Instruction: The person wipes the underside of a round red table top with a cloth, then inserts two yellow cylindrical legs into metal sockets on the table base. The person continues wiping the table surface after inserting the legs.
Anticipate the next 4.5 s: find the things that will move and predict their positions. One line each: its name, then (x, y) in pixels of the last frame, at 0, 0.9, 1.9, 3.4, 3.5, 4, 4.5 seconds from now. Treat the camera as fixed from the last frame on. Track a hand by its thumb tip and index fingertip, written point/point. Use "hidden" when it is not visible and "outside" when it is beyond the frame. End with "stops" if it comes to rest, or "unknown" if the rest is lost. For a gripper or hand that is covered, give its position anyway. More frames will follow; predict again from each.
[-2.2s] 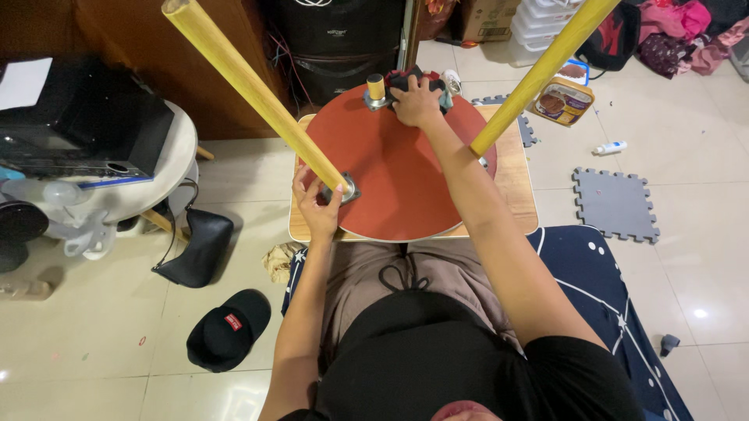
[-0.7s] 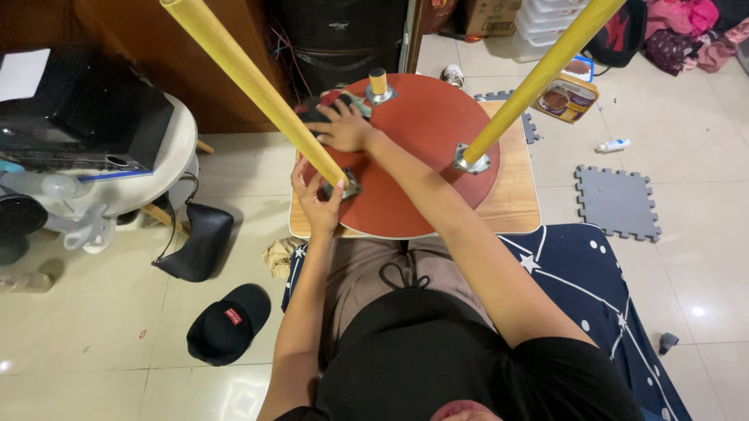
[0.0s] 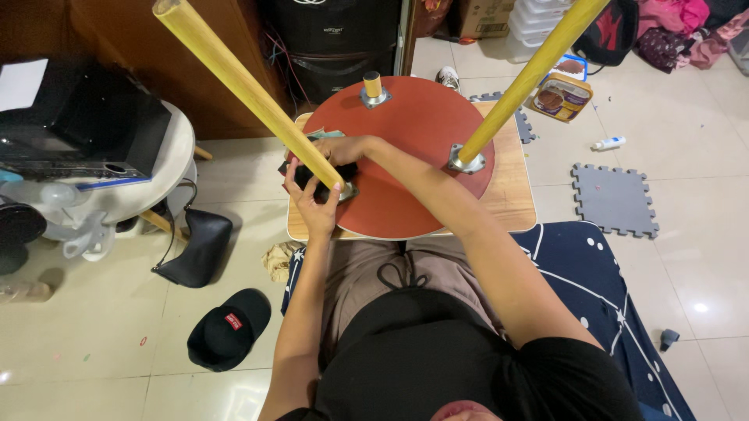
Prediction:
black and red multicolored cloth: (318, 166) (336, 121) (420, 90) (356, 139) (358, 146) (422, 123) (400, 149)
right hand: (319, 178)/(293, 169) (328, 140)/(325, 118) (402, 105)/(397, 89) (339, 157)/(335, 137) (337, 166)/(328, 146) (402, 137)/(400, 115) (384, 171)/(371, 147)

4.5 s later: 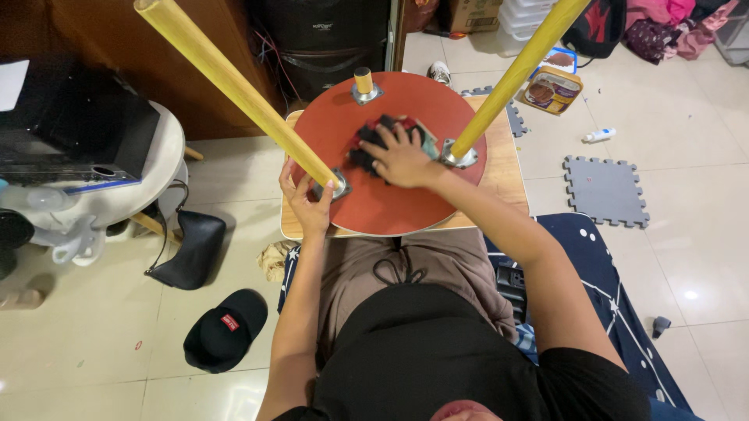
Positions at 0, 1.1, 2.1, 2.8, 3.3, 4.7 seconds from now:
black and red multicolored cloth: (392, 145) (425, 182) (387, 192) (402, 193) (430, 176) (456, 105)
right hand: (377, 168)/(363, 143) (405, 206)/(397, 177) (367, 219)/(356, 191) (386, 221)/(373, 192) (407, 197)/(404, 167) (439, 101)/(461, 89)

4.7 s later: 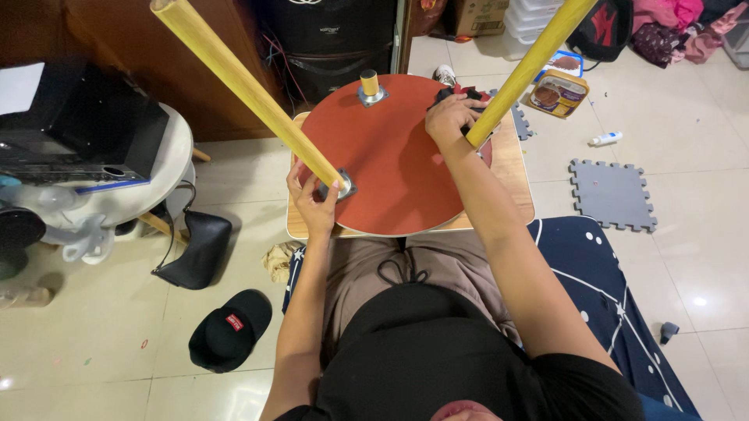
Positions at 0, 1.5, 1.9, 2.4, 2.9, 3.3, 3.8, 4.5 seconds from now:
black and red multicolored cloth: (461, 108) (410, 115) (353, 119) (330, 110) (317, 129) (304, 174) (324, 119) (389, 121)
right hand: (444, 104)/(466, 91) (376, 117)/(388, 99) (330, 136)/(326, 120) (326, 128)/(320, 111) (312, 151)/(301, 142) (304, 182)/(287, 167) (314, 142)/(306, 120) (387, 138)/(377, 114)

